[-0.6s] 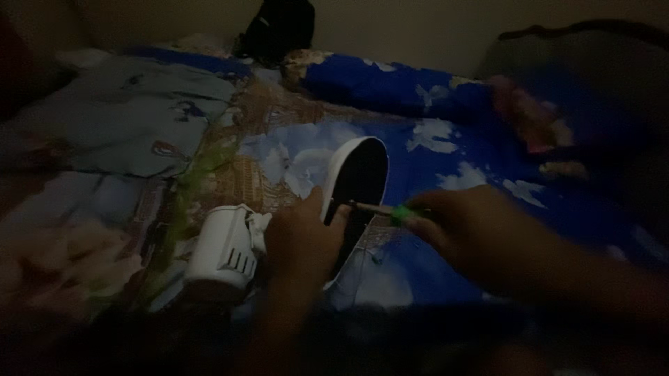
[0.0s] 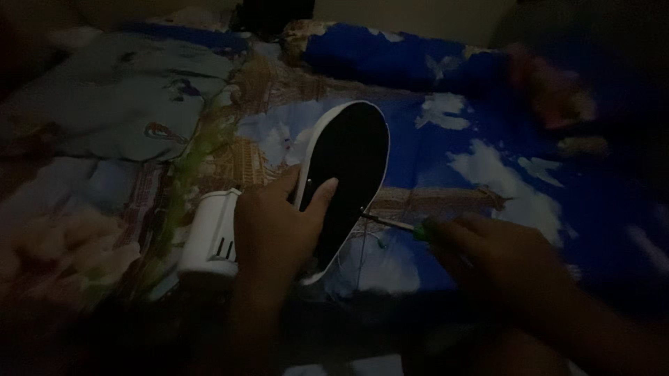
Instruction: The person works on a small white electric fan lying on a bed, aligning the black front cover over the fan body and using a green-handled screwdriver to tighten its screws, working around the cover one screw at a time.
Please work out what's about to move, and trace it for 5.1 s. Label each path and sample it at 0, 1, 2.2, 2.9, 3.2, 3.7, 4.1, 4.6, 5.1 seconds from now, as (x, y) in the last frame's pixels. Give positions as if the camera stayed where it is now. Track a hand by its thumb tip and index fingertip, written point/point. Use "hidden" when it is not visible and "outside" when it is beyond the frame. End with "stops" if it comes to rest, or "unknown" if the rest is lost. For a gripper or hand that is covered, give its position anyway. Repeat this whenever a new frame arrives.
small white electric fan with black cover: (329, 178) (323, 178) (320, 177) (319, 179) (322, 180) (327, 183) (328, 191) (294, 177) (276, 176)
green-handled screwdriver: (418, 230) (409, 224) (405, 215) (403, 216) (399, 211) (405, 216) (413, 232) (444, 210) (441, 209)
left hand: (334, 183)/(309, 170) (333, 189)/(302, 186) (324, 202)/(308, 163) (327, 198)/(299, 161) (329, 201)/(309, 164) (331, 211)/(314, 183) (333, 213)/(310, 184) (298, 203)/(265, 185) (281, 197)/(248, 185)
right hand: (435, 260)/(426, 226) (428, 257)/(419, 222) (426, 232)/(416, 202) (408, 233)/(417, 223) (423, 240)/(426, 217) (407, 217)/(423, 239) (419, 226)/(434, 258) (452, 219)/(448, 214) (426, 237)/(425, 238)

